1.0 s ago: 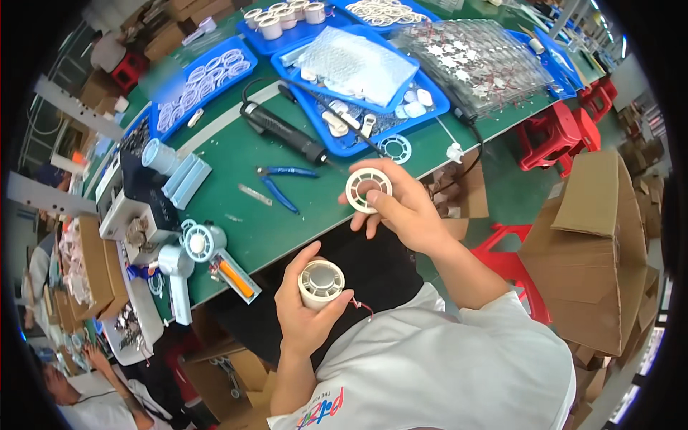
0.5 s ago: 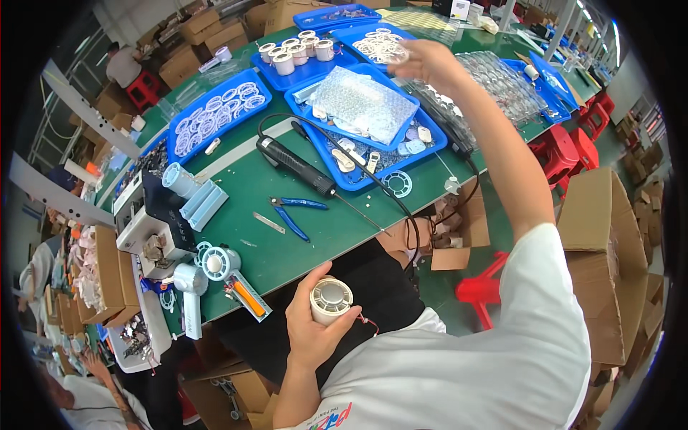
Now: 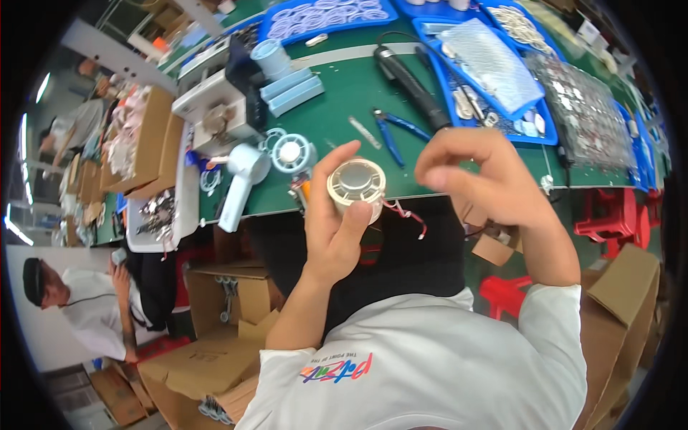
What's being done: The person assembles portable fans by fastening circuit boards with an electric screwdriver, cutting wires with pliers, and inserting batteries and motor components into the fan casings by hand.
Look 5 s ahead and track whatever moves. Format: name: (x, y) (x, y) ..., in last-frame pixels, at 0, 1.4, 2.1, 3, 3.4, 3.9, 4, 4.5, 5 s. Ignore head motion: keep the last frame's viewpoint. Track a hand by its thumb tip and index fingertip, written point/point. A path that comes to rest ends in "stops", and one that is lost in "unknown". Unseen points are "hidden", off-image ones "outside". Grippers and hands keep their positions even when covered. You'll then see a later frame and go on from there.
cream cylindrical fan housing: (357, 189) (362, 199) (371, 200) (351, 223) (359, 221) (351, 230) (358, 232) (374, 231) (380, 230)
round silver metal plate: (355, 176) (374, 185) (375, 191) (466, 116) (460, 131) (572, 116) (595, 116) hidden hidden
left hand: (365, 203)/(351, 150) (393, 207)/(359, 156) (390, 208)/(358, 158) (355, 224)/(351, 178) (363, 227)/(356, 182) (353, 236)/(350, 189) (360, 240)/(357, 190) (381, 239)/(373, 191) (388, 245)/(379, 194)
right hand: (432, 182)/(429, 177) (414, 205)/(409, 188) (402, 209)/(404, 206) (474, 121)/(479, 124) (467, 114)/(473, 117) (586, 106)/(585, 107) (607, 112)/(607, 115) (606, 143)/(609, 142) (615, 151)/(618, 141)

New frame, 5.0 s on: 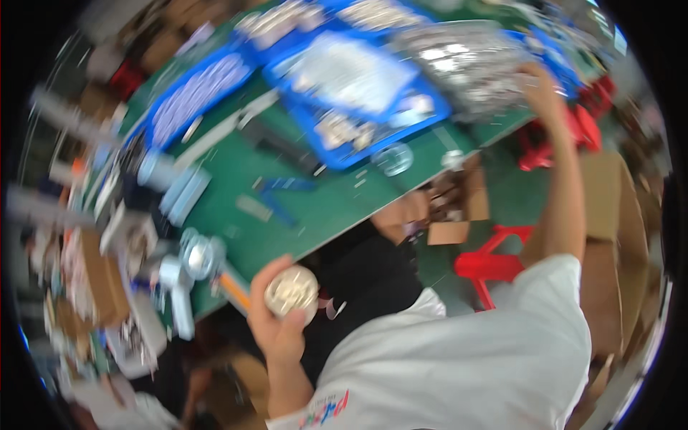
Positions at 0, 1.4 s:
cream cylindrical fan housing: (292, 295) (448, 211)
left hand: (301, 308)/(283, 261) (360, 335)/(320, 264)
right hand: (520, 80)/(519, 69) (452, 218)/(459, 207)

